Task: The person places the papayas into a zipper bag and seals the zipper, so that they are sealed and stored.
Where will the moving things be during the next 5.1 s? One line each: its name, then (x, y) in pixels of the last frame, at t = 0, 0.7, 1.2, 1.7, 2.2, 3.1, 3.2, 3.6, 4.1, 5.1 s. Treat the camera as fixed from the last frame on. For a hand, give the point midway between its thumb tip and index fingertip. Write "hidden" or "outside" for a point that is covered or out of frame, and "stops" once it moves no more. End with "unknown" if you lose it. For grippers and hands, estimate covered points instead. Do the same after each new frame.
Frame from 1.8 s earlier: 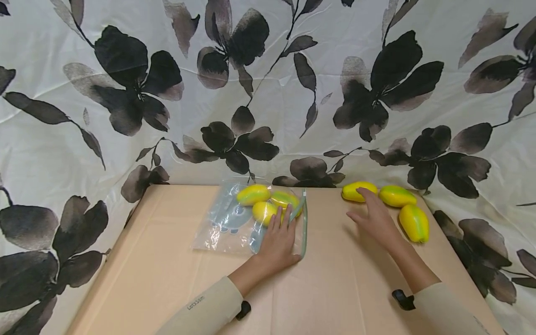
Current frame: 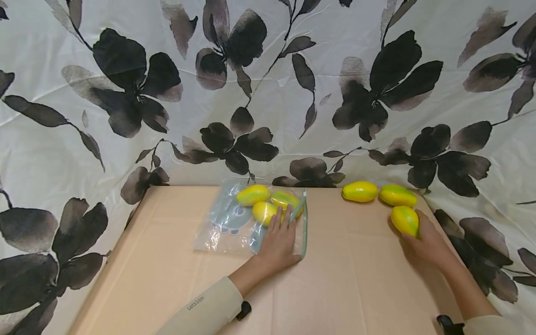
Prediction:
yellow-green papaya: (405, 221) (358, 225) (330, 225) (311, 229) (305, 231) (287, 231) (284, 231) (275, 231) (265, 230) (265, 230)
right hand: (411, 223) (362, 226) (334, 226) (314, 229) (311, 227) (303, 224) (302, 223) (303, 223) (329, 210) (363, 191)

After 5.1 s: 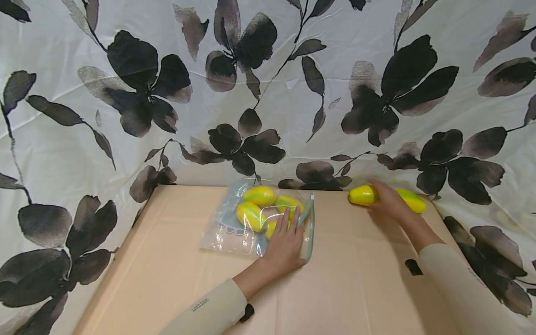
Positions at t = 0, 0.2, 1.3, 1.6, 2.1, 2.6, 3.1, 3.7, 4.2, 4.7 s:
yellow-green papaya: (363, 195) (364, 196) (350, 208) (344, 217) (326, 228) (319, 230) (309, 230) (301, 230) (291, 229) (289, 229)
right hand: (370, 194) (370, 195) (357, 209) (350, 218) (331, 230) (326, 229) (317, 231) (314, 225) (313, 220) (317, 220)

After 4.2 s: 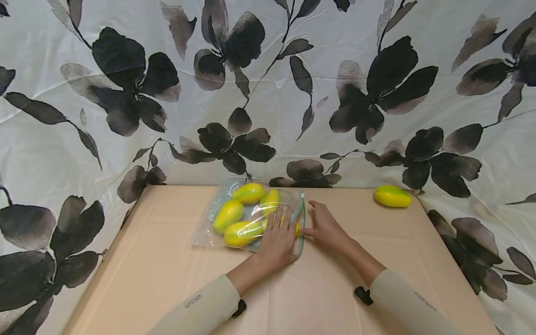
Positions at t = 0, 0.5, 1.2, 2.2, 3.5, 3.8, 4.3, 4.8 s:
yellow-green papaya: (392, 196) (392, 196) (392, 196) (388, 194) (358, 216) (341, 219) (317, 223) (310, 227)
right hand: (303, 217) (307, 217) (353, 204) (395, 195) (361, 217) (349, 221) (324, 224) (314, 230)

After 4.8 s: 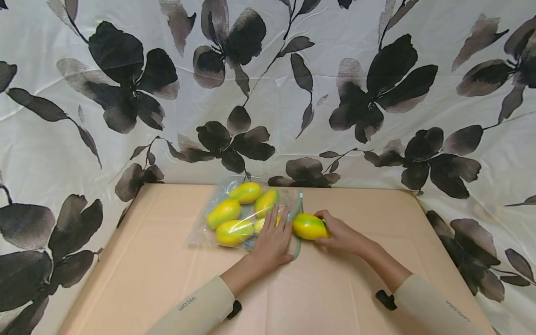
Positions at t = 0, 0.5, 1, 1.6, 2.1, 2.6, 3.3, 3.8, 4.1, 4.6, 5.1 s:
yellow-green papaya: (310, 227) (304, 233) (300, 234) (296, 235) (299, 221) (294, 217) (289, 213) (283, 207) (279, 204) (278, 209) (278, 209)
right hand: (313, 230) (304, 232) (301, 233) (296, 236) (303, 222) (303, 220) (300, 220) (299, 213) (300, 207) (306, 203) (302, 198)

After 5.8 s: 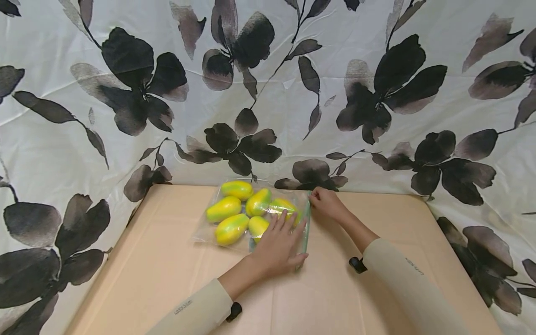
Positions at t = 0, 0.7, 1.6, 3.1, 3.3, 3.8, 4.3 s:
left hand: (305, 236) (294, 185) (299, 188) (294, 172) (293, 171) (291, 170) (292, 177)
right hand: (311, 198) (308, 195) (303, 195) (308, 241) (309, 249) (314, 258) (312, 235)

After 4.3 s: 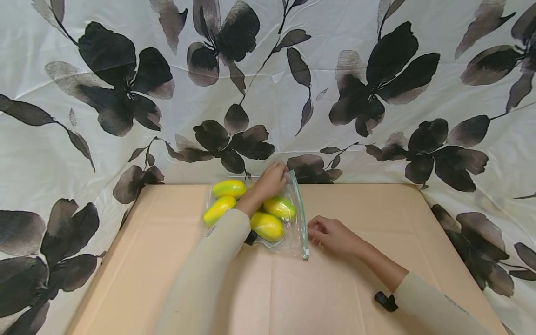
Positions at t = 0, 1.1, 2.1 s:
clear zipper bag: (253, 216) (255, 215) (275, 218)
yellow-green papaya: hidden (232, 230) (253, 233)
yellow-green papaya: (267, 226) (265, 228) (287, 232)
yellow-green papaya: (280, 207) (279, 209) (300, 213)
yellow-green papaya: (229, 190) (232, 189) (248, 192)
yellow-green papaya: (219, 210) (227, 206) (241, 214)
yellow-green papaya: hidden (253, 198) (273, 201)
left hand: (286, 174) (227, 192) (235, 214)
right hand: (307, 233) (294, 206) (319, 208)

